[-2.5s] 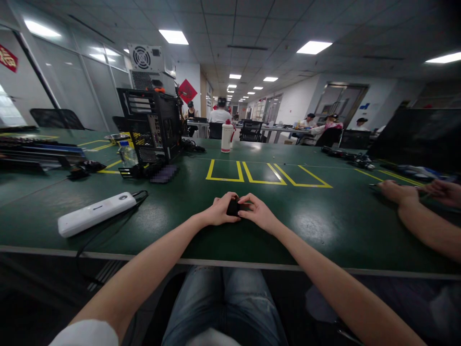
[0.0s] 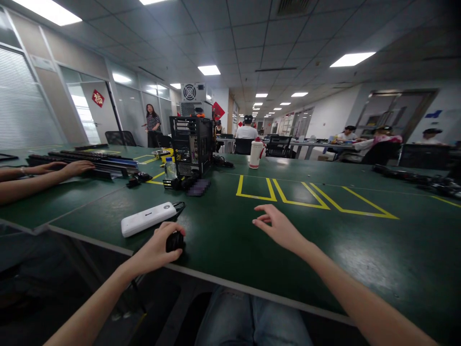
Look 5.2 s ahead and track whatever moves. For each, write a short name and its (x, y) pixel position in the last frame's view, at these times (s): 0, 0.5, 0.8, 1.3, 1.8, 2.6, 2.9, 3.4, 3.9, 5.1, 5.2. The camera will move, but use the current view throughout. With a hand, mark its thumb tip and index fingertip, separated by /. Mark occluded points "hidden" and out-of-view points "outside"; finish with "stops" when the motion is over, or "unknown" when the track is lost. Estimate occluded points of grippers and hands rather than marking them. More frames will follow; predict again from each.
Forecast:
small black plastic device: (175, 241) (186, 238) (258, 217) (273, 217) (271, 222) stops
left hand: (177, 249)/(185, 235) (191, 245)/(197, 232) (262, 230)/(262, 217) (279, 230)/(276, 209) (276, 236)/(278, 214) (277, 236)/(277, 213) stops
right hand: (256, 221)/(254, 211) (301, 225)/(298, 221) (282, 222)/(279, 220) (278, 214)/(277, 213) (277, 219)/(275, 218) (277, 219)/(275, 216) (277, 224)/(277, 217) (276, 220)/(274, 216) (277, 220)/(276, 218) (276, 225)/(275, 218) (276, 224)/(276, 219)

